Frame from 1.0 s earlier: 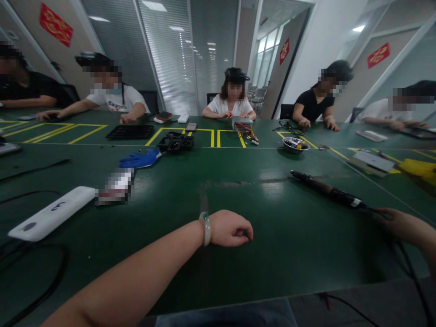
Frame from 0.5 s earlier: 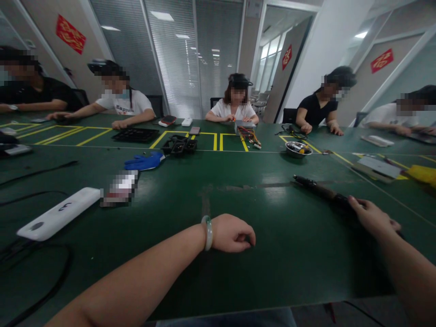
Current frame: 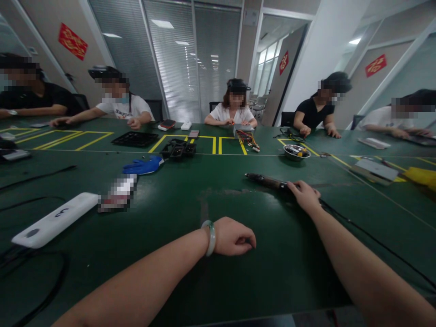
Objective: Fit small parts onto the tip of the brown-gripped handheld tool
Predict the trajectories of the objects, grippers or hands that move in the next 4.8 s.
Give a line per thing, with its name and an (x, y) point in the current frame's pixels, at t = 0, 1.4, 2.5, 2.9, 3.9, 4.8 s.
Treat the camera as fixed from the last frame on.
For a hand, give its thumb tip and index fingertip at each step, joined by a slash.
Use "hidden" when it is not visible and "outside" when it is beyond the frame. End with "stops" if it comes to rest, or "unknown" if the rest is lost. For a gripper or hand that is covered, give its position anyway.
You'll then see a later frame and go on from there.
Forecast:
brown-gripped corded electric screwdriver: (276, 184) (203, 200) stops
left hand: (249, 250)/(254, 248) (236, 208)/(236, 198) (231, 207)/(241, 201) (231, 206)/(239, 198) (231, 209)/(241, 202) (231, 208)/(242, 201)
right hand: (288, 183)/(291, 187) (254, 215)/(257, 215) (256, 196)/(255, 196) (251, 201)/(249, 200) (248, 206)/(247, 205) (247, 202)/(243, 191)

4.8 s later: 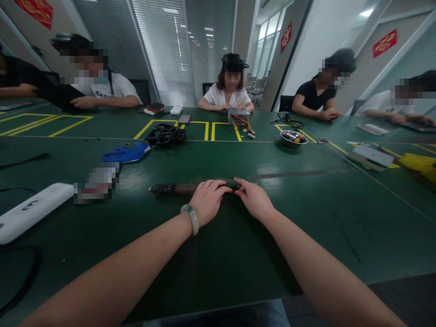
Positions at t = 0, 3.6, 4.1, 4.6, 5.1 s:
brown-gripped corded electric screwdriver: (190, 189) (317, 177) (222, 182) (193, 193) (187, 192)
left hand: (220, 197)/(231, 190) (234, 222)/(242, 221) (232, 211)/(244, 199) (231, 199)/(230, 178) (221, 194)/(227, 185)
right hand: (237, 191)/(234, 179) (327, 182)/(335, 177) (229, 189)/(225, 178) (240, 198)/(241, 184) (247, 203)/(248, 203)

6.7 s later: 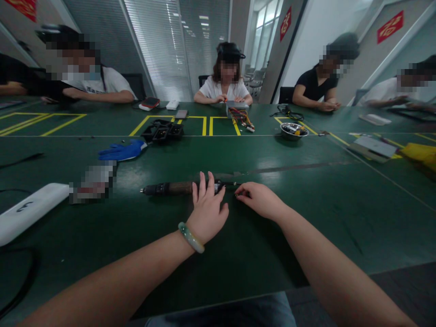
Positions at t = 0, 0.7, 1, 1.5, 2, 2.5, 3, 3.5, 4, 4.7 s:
brown-gripped corded electric screwdriver: (184, 188) (183, 188) (183, 188) (183, 189) (183, 189) (182, 189) (182, 189) (183, 189) (183, 189) (242, 178)
left hand: (226, 203)/(226, 188) (221, 192)/(226, 183) (221, 192)/(228, 185) (221, 192)/(228, 187) (220, 193)/(228, 188) (220, 193)/(228, 188) (220, 193)/(228, 189) (220, 193)/(228, 188) (222, 195)/(230, 187) (224, 224)/(232, 227)
right hand: (239, 197)/(237, 195) (242, 195)/(243, 194) (244, 195)/(245, 196) (240, 181)/(238, 181) (236, 189)/(235, 189) (234, 189)/(233, 190) (234, 188)/(233, 187) (233, 186)/(230, 183) (234, 186)/(231, 185) (281, 178)/(279, 178)

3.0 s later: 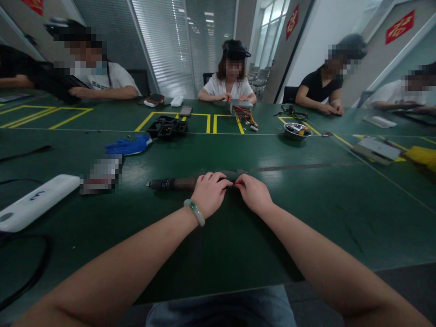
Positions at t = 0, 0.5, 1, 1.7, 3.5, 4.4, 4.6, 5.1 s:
brown-gripped corded electric screwdriver: (187, 183) (188, 184) (188, 183) (246, 176) (328, 171) (190, 189) (190, 188) (185, 190)
left hand: (225, 189)/(232, 185) (225, 189)/(232, 184) (227, 190)/(235, 183) (228, 218)/(236, 221) (233, 217)/(237, 220) (221, 194)/(231, 171) (228, 194)/(232, 173) (227, 192)/(230, 185)
right hand: (238, 184)/(237, 184) (237, 182)/(234, 180) (238, 182)/(235, 181) (284, 177)/(282, 177) (334, 179)/(345, 177) (222, 191)/(219, 174) (239, 188)/(241, 172) (249, 200)/(251, 200)

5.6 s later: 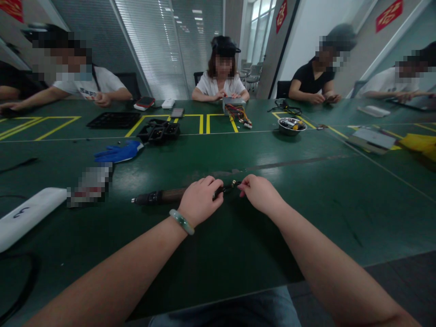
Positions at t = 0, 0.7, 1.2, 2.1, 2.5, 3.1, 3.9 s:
left hand: (222, 194)/(222, 189) (220, 190)/(224, 186) (220, 196)/(224, 190) (220, 197)/(224, 192) (220, 197)/(223, 192) (220, 197)/(223, 192) (234, 237)/(237, 233)
right hand: (240, 186)/(242, 190) (236, 187)/(235, 188) (238, 193)/(237, 192) (231, 192)/(229, 193) (231, 189)/(229, 190) (230, 189)/(227, 187) (231, 187)/(229, 187)

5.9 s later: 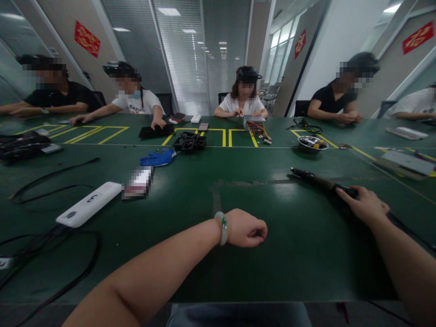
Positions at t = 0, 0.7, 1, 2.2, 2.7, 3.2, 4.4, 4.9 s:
brown-gripped corded electric screwdriver: (322, 183) (223, 191) (211, 197) stops
left hand: (261, 243)/(262, 239) (260, 241)/(263, 238) (258, 242)/(263, 239) (247, 204)/(252, 198) (246, 204)/(252, 198) (246, 204)/(253, 198) (246, 203)/(253, 197) (246, 203)/(253, 191)
right hand: (339, 190)/(351, 189) (238, 193)/(241, 185) (237, 194)/(235, 180) (270, 214)/(272, 213) (260, 203)/(261, 204) (259, 203)/(260, 201) (258, 200)/(260, 200) (257, 199)/(260, 200)

